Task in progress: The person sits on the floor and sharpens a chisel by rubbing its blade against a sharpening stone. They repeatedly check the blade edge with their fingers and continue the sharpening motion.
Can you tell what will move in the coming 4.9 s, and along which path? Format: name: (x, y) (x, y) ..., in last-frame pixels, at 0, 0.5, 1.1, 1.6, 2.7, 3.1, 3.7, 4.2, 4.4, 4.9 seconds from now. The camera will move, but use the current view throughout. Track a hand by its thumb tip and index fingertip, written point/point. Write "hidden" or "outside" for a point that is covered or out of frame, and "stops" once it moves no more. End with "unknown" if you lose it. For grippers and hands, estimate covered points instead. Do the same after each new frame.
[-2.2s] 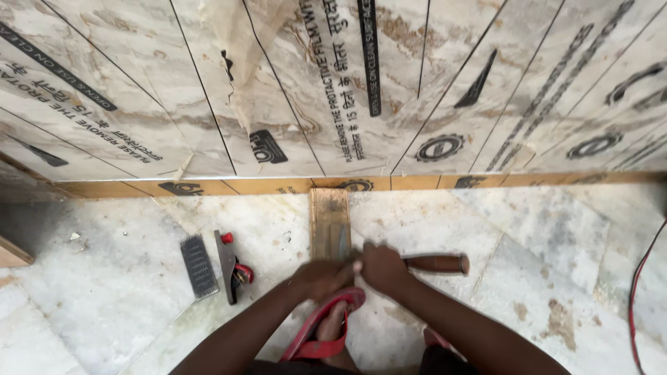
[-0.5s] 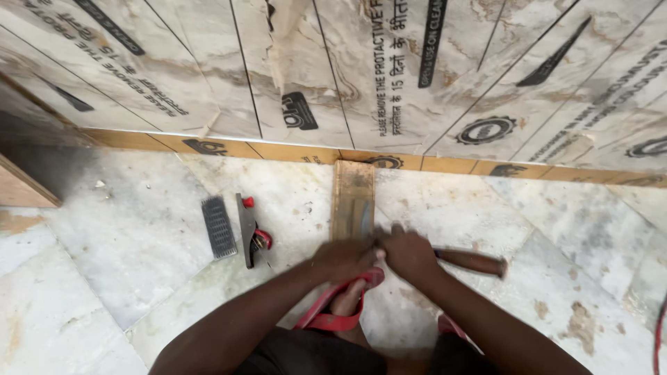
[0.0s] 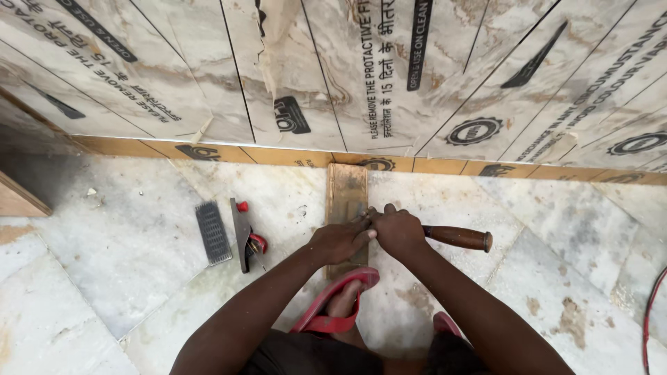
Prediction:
wooden-handled chisel: (425, 230) (426, 247) (425, 236) (425, 235) (412, 241) (400, 259) (420, 275) (474, 349) stops
small metal hand plane with red knobs: (245, 235) (245, 235) (245, 235) (245, 235) (245, 235) (239, 239) (312, 217) outside outside outside
left hand: (375, 241)/(371, 226) (378, 247)/(369, 236) (373, 243)/(369, 228) (373, 236)/(368, 238) (269, 236)/(241, 227) (255, 259)/(239, 269) (315, 247)/(308, 229) outside outside outside
right hand: (378, 238)/(374, 228) (376, 240)/(371, 230) (379, 239)/(372, 225) (374, 237)/(377, 227) (395, 228)/(407, 218) (383, 252)/(395, 242) (391, 249)/(403, 226) outside outside outside

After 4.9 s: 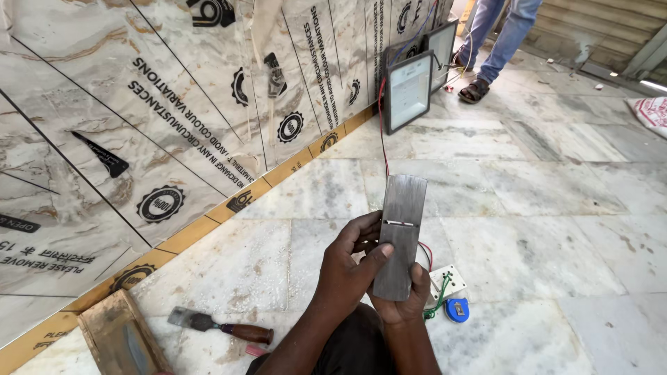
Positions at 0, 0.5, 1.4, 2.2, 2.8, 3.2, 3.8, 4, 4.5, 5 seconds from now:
small metal hand plane with red knobs: (399, 237) (402, 246) (399, 258) (394, 276) (398, 273) (398, 275) (495, 172) (491, 172) (454, 205) (449, 216)
left hand: (388, 250)/(379, 215) (393, 251)/(384, 223) (392, 261)/(388, 239) (385, 253)/(388, 262) (395, 256)/(393, 260) (404, 265)/(394, 261) (408, 276)/(404, 272) (399, 286)/(403, 276) (410, 282)/(402, 275) (413, 282)/(407, 282)
right hand: (418, 266)/(391, 237) (433, 266)/(393, 254) (395, 281)/(401, 257) (388, 302)/(396, 277) (392, 301)/(402, 275) (394, 300)/(404, 275) (491, 184)/(483, 178) (483, 185)/(488, 175) (449, 213)/(454, 210) (437, 227)/(454, 223)

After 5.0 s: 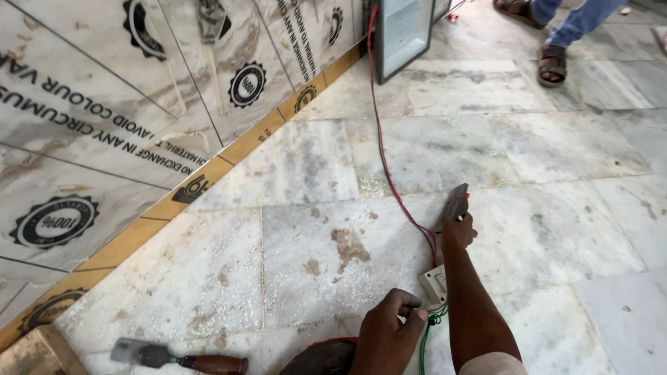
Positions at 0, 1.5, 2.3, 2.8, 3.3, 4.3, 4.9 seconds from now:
wooden-handled chisel: (179, 360) (147, 321) (129, 327) (91, 346) (48, 371) (53, 320) (71, 317)
small metal hand plane with red knobs: (457, 206) (396, 214) hidden hidden hidden hidden hidden
grey sharpening stone: outside outside (15, 370) (54, 353) (64, 341) (72, 323) (72, 323)
left hand: (423, 312)/(415, 307) outside outside/(29, 372) (104, 358)/(52, 353) (114, 357)/(59, 340) (122, 353)/(100, 327) (126, 347)/(110, 320)
right hand: (444, 218)/(463, 213) (196, 321)/(184, 295) (169, 302)/(182, 300) (151, 313)/(157, 308) (123, 326)/(131, 312) (117, 319)/(104, 307) (111, 323)/(107, 314)

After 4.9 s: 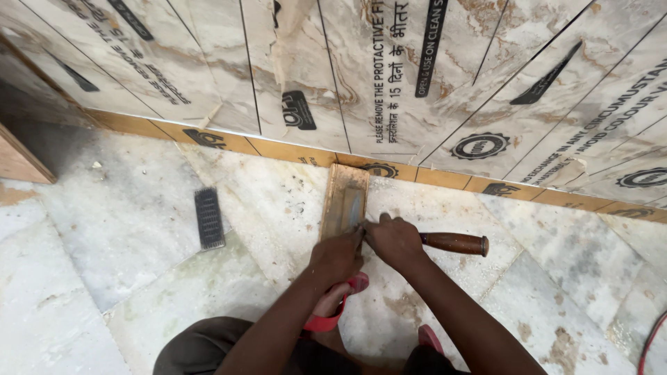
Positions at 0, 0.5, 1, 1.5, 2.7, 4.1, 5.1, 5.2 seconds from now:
wooden-handled chisel: (421, 237) (418, 230) (417, 224) (415, 216) (415, 231) (430, 233) (401, 337) (404, 341)
left hand: (357, 253)/(360, 225) (352, 247)/(358, 227) (350, 243)/(357, 223) (352, 233)/(358, 215) (355, 246)/(354, 231) (363, 220)/(363, 198) (417, 290)/(417, 297) (422, 303)/(419, 306)
right hand: (367, 231)/(365, 221) (369, 226)/(364, 215) (371, 222)/(367, 212) (370, 218)/(368, 210) (366, 232)/(363, 218) (379, 210)/(383, 197) (454, 312)/(427, 290) (417, 319)/(408, 294)

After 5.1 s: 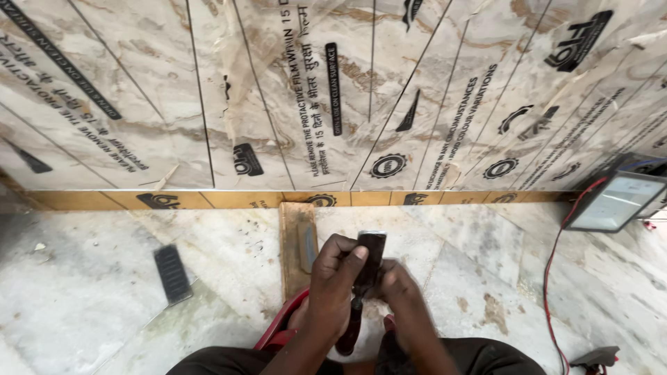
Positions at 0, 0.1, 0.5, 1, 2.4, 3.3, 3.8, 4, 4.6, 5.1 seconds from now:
wooden-handled chisel: (360, 294) (362, 295) (373, 308) (372, 312) (365, 317) (365, 320) (362, 316) (362, 317) (365, 315) (367, 320)
left hand: (361, 249)/(362, 255) (364, 252)/(364, 257) (368, 260)/(361, 267) (368, 259)/(359, 269) (360, 269)/(363, 265) (361, 271)/(355, 269) (363, 264)/(349, 266) (363, 265)/(350, 265) (367, 269)/(351, 267) (360, 266)/(350, 258)
right hand: (391, 266)/(372, 264) (369, 282)/(360, 272) (372, 292)/(363, 286) (370, 295)/(360, 293) (369, 302)/(350, 295) stops

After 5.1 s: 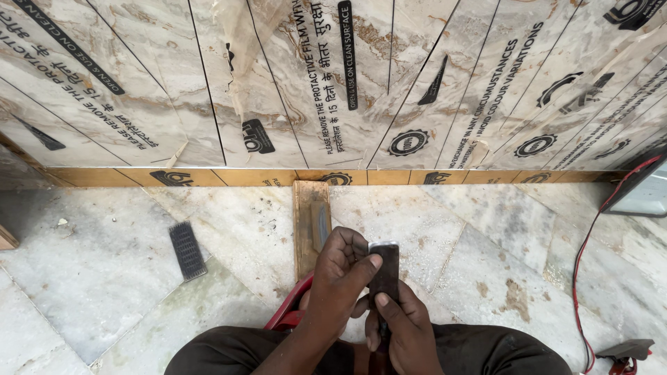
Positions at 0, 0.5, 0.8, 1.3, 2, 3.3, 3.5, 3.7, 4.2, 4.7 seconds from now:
wooden-handled chisel: (382, 315) (385, 313) (387, 314) (374, 301) (374, 290) (357, 276) (368, 277) (374, 282) (373, 288) (375, 290)
left hand: (376, 258)/(366, 248) (371, 253)/(365, 241) (371, 251)/(372, 243) (396, 264)/(397, 254) (396, 305)/(408, 254) (384, 292)/(404, 249) (393, 295)/(417, 253) (401, 299)/(426, 257) (405, 305)/(430, 262) (409, 309)/(436, 265)
right hand: (382, 294)/(369, 281) (385, 291)/(369, 285) (388, 290)/(369, 282) (380, 289)/(367, 281) (427, 282)/(416, 281) (452, 287)/(441, 275) (462, 287)/(448, 273) (467, 294)/(458, 275) (481, 295)/(461, 274) (480, 297)/(466, 278)

